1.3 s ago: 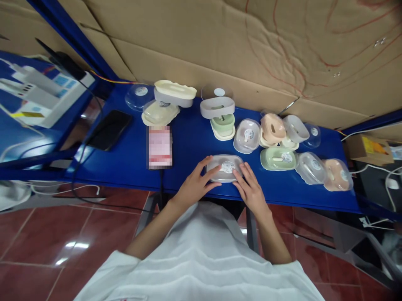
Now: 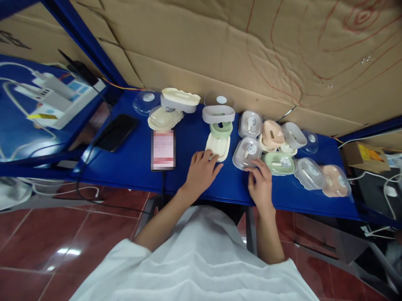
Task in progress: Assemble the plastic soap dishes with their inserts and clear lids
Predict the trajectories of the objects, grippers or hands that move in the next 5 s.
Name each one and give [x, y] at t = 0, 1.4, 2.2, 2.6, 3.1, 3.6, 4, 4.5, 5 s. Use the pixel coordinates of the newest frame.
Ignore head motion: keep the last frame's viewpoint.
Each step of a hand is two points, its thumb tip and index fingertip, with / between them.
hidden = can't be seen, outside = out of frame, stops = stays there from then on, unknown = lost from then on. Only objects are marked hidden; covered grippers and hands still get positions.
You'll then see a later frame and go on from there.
gray soap dish with clear lid: [247, 154] [249, 155] [249, 155] [249, 155] [249, 155] [249, 155] [249, 155] [249, 155] [232, 153]
green soap dish insert: [221, 129] [209, 167] [215, 170] [212, 170] [212, 173] [213, 174] [211, 176] [209, 176] [208, 182]
cream soap dish base: [217, 146] [207, 180] hidden hidden hidden hidden hidden hidden hidden
clear lid with sticker: [219, 99] [219, 99] [218, 105] [220, 152] [213, 172] [214, 173] [211, 175] [210, 175] [210, 182]
left hand: [222, 161]/[223, 151] [201, 184]/[204, 172] [207, 183]/[208, 175] [203, 181]/[203, 167] [206, 188]/[210, 168] [207, 187]/[208, 167] [210, 190]/[207, 167] [206, 190]/[208, 167] [197, 198]/[202, 176]
right hand: [252, 172]/[243, 169] [225, 184]/[213, 176] [225, 105]/[222, 93] [231, 160]/[219, 150] [214, 193]/[205, 183] [219, 192]/[204, 187] [215, 193]/[204, 179] [212, 193]/[203, 179] [231, 171]/[230, 154]

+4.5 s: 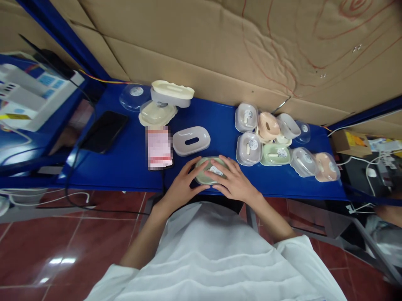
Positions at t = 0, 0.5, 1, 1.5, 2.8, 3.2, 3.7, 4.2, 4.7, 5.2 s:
gray soap dish with clear lid: [249, 148] [232, 146] [210, 111] stops
green soap dish insert: [210, 171] [211, 178] [221, 155] [223, 140] [228, 131] stops
clear lid with sticker: [211, 170] [212, 177] [223, 153] [223, 139] [229, 130] stops
gray soap dish insert: [192, 140] [192, 140] [192, 140] [192, 151] [230, 159] [241, 157] [245, 162] [250, 158] [250, 158] [253, 154]
cream soap dish base: [173, 89] [173, 89] [173, 89] [173, 89] [173, 89] [173, 89] [183, 100] [193, 125] [208, 162] [210, 167]
clear lid with sticker: [158, 110] [158, 110] [158, 110] [158, 110] [186, 142] [214, 174] [214, 173] [214, 174] [231, 171] [238, 174]
left hand: [208, 185]/[208, 162] [200, 194]/[204, 172] [220, 174]/[216, 154] [199, 173]/[203, 165] [183, 155]/[177, 139] [201, 181]/[207, 168] [178, 100]/[180, 100] unknown
right hand: [214, 188]/[204, 174] [232, 164]/[230, 148] [223, 176]/[224, 163] [238, 152]/[231, 143] [227, 172]/[225, 163] [238, 171]/[236, 162] [240, 173]/[237, 163] [225, 187]/[222, 175] [233, 186]/[232, 174] [246, 169]/[242, 160]

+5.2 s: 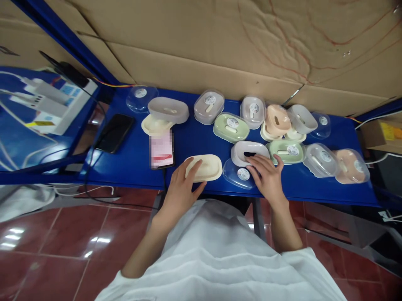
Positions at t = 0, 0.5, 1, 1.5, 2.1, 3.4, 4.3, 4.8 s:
gray soap dish insert: [250, 154] [202, 164] [205, 168] [207, 167] [211, 172] [233, 94] [220, 103] [223, 104]
cream soap dish base: [204, 168] [203, 178] hidden hidden hidden hidden hidden hidden
clear lid with sticker: [240, 174] [242, 170] [243, 158] [248, 157] [217, 163] [235, 91] [221, 100] [224, 101]
gray soap dish insert: [168, 110] [168, 110] [168, 110] [168, 110] [168, 110] [161, 107] [163, 108] [208, 158]
left hand: [205, 180]/[204, 160] [199, 181]/[203, 166] [202, 181]/[204, 169] [203, 181]/[205, 169] [207, 184]/[202, 158] [189, 121]/[195, 106] [158, 116]/[164, 109] [193, 160]/[197, 153]
right hand: [248, 169]/[245, 159] [227, 185]/[224, 169] [239, 170]/[239, 153] [223, 181]/[217, 170] [232, 172]/[227, 157] [229, 107]/[233, 87] [226, 108]/[223, 97] [217, 175]/[208, 168]

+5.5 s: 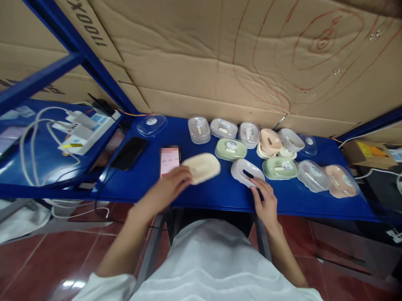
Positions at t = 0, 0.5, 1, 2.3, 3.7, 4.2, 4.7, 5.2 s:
gray soap dish insert: [247, 173] [224, 178] [222, 178] [224, 174] [222, 178] [224, 178] [221, 173] [206, 120]
clear lid with sticker: [151, 125] [151, 125] [151, 125] [224, 171] [222, 175] [225, 176] [222, 171] [206, 117]
green soap dish insert: [280, 168] [280, 168] [280, 168] [280, 168] [280, 168] [280, 168] [280, 168] [262, 175]
clear lid with sticker: [283, 166] [283, 166] [283, 166] [283, 166] [283, 166] [283, 166] [283, 166] [264, 174]
left hand: [189, 179]/[190, 177] [209, 190]/[214, 181] [202, 181]/[205, 176] [218, 187]/[222, 177] [220, 192]/[217, 173] [221, 193]/[219, 174] [219, 186]/[215, 164] [212, 136]/[199, 110]
right hand: [252, 189]/[248, 180] [230, 194]/[221, 187] [227, 193]/[219, 188] [231, 189]/[229, 174] [231, 191]/[225, 178] [232, 195]/[228, 182] [240, 192]/[244, 178] [263, 188]/[264, 174]

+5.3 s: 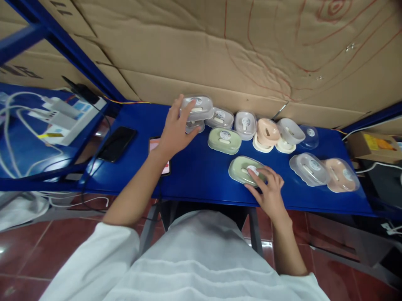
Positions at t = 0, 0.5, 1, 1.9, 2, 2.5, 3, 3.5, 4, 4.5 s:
green soap dish insert: [247, 171] [240, 166] [231, 179] [219, 173] [234, 169] [248, 180] [212, 179] [218, 177] stops
clear lid with sticker: [249, 171] [241, 165] [250, 160] [253, 160] [253, 160] [253, 160] [253, 160] [235, 166] [218, 173] [218, 173]
cream soap dish base: hidden hidden hidden [216, 187] [217, 179] [208, 180] [211, 191] hidden hidden hidden
left hand: [203, 126]/[192, 100] [200, 115]/[195, 101] [224, 193]/[230, 186] [212, 189]/[210, 173] [210, 190]/[216, 178] [199, 192]/[203, 184] [204, 192]/[208, 186] [212, 190]/[210, 165] stops
right hand: [249, 183]/[248, 169] [241, 181]/[241, 167] [254, 175]/[255, 161] [224, 184]/[219, 178] [236, 185]/[230, 180] [248, 197]/[246, 186] [217, 197]/[210, 185] [243, 184]/[242, 167] [227, 191]/[221, 177] [228, 190]/[221, 177]

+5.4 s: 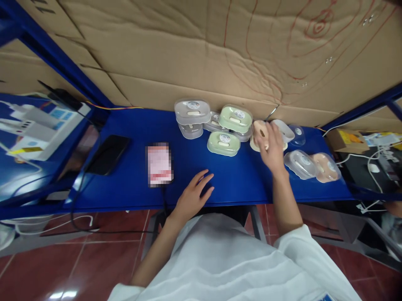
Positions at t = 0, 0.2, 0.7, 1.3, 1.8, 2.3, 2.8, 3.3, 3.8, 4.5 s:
peach soap dish insert: [261, 133] [261, 133] [265, 146] [230, 180] [219, 177] [221, 178] [221, 177] [222, 177] [225, 138] [224, 135]
cream soap dish base: [255, 145] [255, 145] [257, 153] hidden hidden hidden hidden hidden hidden hidden
clear lid with sticker: hidden hidden [266, 130] [266, 130] [262, 136] [235, 172] [222, 175] [223, 175] [227, 134] [225, 132]
gray soap dish insert: [284, 130] [284, 130] [284, 130] [284, 130] [284, 130] [284, 130] [284, 130] [284, 130] [284, 130] [277, 135]
left hand: [211, 188]/[213, 175] [212, 188]/[216, 178] [223, 194]/[228, 188] [222, 192]/[225, 185] [217, 192]/[217, 186] [215, 193]/[218, 177] [214, 193]/[214, 185] [215, 192]/[216, 188] [213, 190]/[216, 181] [218, 192]/[223, 183]
right hand: [259, 140]/[266, 123] [286, 163]/[298, 153] [261, 158]/[263, 150] [238, 200]/[233, 190] [253, 148]/[261, 138] [247, 190]/[242, 177] [232, 194]/[225, 184] [230, 195]/[225, 183] [229, 151]/[230, 135] [261, 157]/[261, 150]

